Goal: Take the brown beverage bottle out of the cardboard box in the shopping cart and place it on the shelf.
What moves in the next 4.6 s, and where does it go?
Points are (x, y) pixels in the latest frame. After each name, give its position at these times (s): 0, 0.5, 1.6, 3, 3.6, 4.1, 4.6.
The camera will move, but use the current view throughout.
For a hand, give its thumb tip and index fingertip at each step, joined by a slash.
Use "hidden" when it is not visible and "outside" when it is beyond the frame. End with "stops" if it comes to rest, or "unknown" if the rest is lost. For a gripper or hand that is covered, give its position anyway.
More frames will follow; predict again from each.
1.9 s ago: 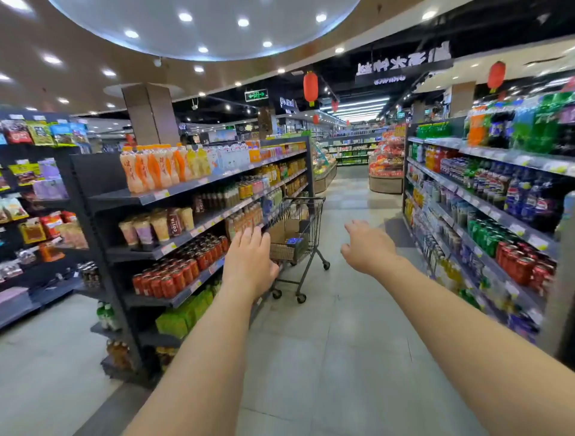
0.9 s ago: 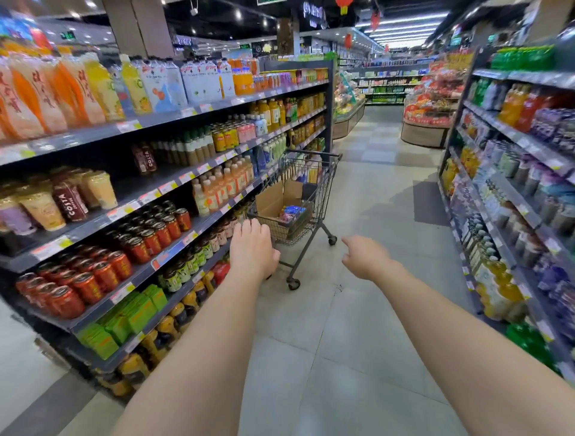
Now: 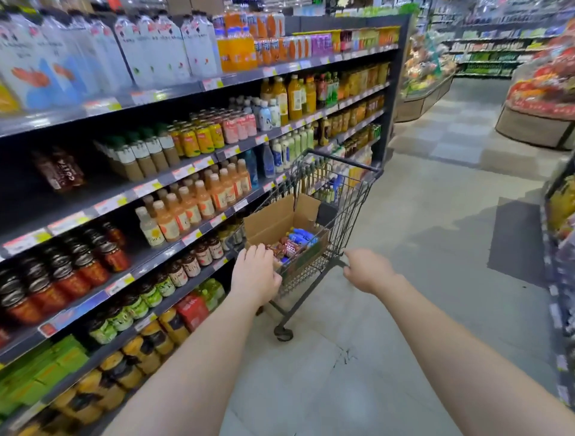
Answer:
brown Costa coffee bottle: hidden hidden (270, 218) (271, 247) (271, 238) (261, 213) (262, 197)
brown Costa coffee bottle: hidden hidden (286, 218) (289, 243) (283, 228) (274, 204) (276, 178)
left hand: (276, 270)/(269, 259) (283, 220)/(276, 220) (276, 219)/(267, 224) (279, 244)/(267, 253) (278, 237)/(266, 239) (270, 211)/(256, 212) (273, 194)/(255, 193)
right hand: (347, 264)/(348, 260) (323, 216)/(321, 214) (293, 215)/(293, 217) (286, 246)/(284, 243) (281, 233)/(278, 228) (271, 210)/(267, 202) (272, 180)/(266, 168)

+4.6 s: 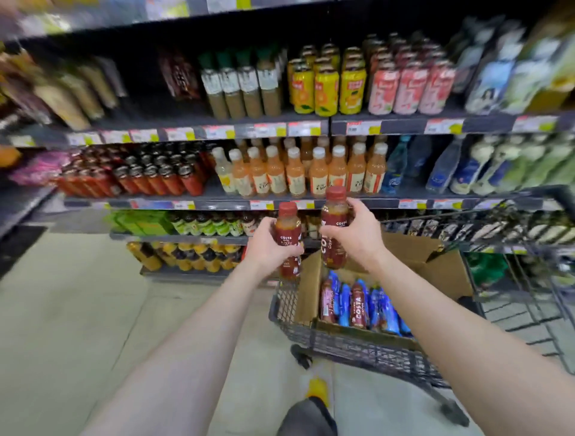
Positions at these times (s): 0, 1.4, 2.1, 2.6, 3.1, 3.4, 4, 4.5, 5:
brown Costa coffee bottle: (288, 241) (93, 136) (119, 99) (121, 90) (131, 93) (144, 86) (174, 83) (180, 79) (180, 80)
brown Costa coffee bottle: (335, 227) (136, 135) (153, 83) (160, 82) (166, 80) stops
left hand: (305, 251)/(284, 227) (100, 138)/(86, 121) (124, 100)/(116, 89) (127, 92)/(117, 76) (135, 95)/(129, 83) (145, 86)/(138, 76) (169, 87)/(168, 83) (169, 89)/(176, 84) (156, 103)/(160, 97)
right hand: (322, 228)/(344, 198) (113, 135)/(133, 114) (136, 80)/(152, 64) (147, 85)/(161, 76) (157, 83)/(171, 77) (165, 92)/(165, 81) (170, 93)/(179, 80) (179, 91)/(190, 79) (181, 105)/(196, 97)

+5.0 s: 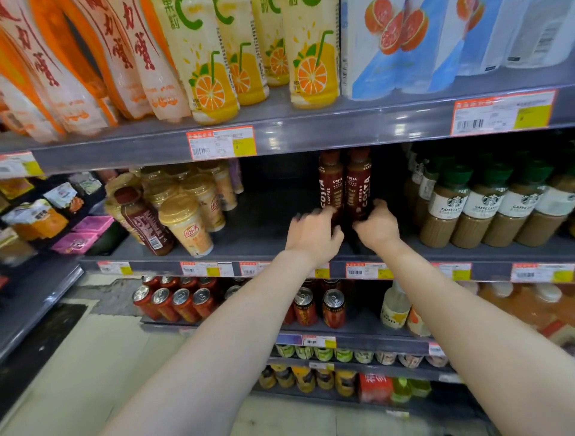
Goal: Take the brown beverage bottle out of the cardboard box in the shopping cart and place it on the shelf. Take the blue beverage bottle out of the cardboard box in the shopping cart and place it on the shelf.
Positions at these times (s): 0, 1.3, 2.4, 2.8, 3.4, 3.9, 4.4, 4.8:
left hand: (337, 227)/(333, 212) outside outside outside outside outside outside outside
right hand: (357, 220)/(373, 205) outside outside outside outside outside outside outside

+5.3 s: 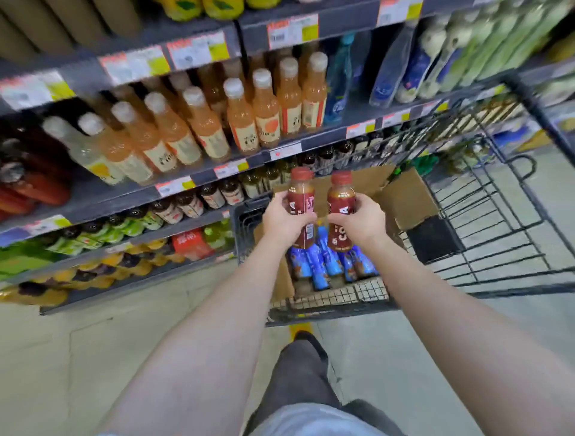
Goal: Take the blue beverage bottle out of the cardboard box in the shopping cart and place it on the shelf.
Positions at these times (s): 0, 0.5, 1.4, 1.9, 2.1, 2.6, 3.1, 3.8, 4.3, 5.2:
brown Costa coffee bottle: (302, 207) (233, 241) outside outside outside outside outside outside outside outside
brown Costa coffee bottle: (341, 211) (313, 263) outside outside outside outside outside outside outside outside
left hand: (315, 220)/(293, 200) (264, 272)/(201, 213) outside outside outside outside outside outside outside outside
right hand: (328, 218)/(341, 205) (276, 278)/(308, 224) outside outside outside outside outside outside outside outside

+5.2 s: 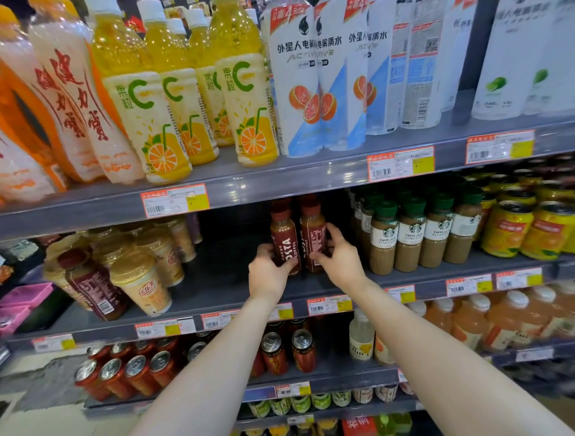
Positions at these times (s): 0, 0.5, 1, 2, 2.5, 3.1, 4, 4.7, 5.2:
left hand: (295, 258)/(276, 248) (288, 268)/(271, 258) (331, 338)/(320, 321) outside outside outside outside outside outside
right hand: (312, 254)/(327, 222) (324, 268)/(334, 250) (379, 332)/(371, 305) outside outside outside outside outside outside

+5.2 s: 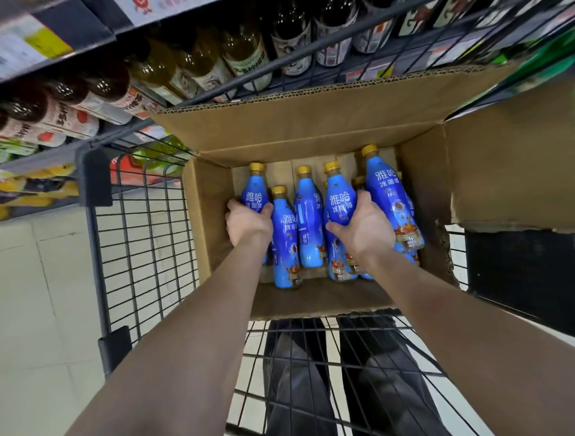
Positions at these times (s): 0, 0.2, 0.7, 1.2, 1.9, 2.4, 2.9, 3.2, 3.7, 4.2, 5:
blue bottle with yellow cap: (256, 203) (259, 207) (261, 238) (23, 411) hidden hidden hidden hidden hidden hidden hidden
blue bottle with yellow cap: (341, 216) (346, 218) (339, 230) outside hidden hidden hidden hidden hidden hidden hidden
left hand: (270, 202)/(242, 207) (274, 205)/(245, 206) (283, 257)/(249, 218) outside unknown
right hand: (327, 222)/(355, 197) (329, 225)/(358, 200) (308, 261)/(351, 214) outside/(294, 422) unknown

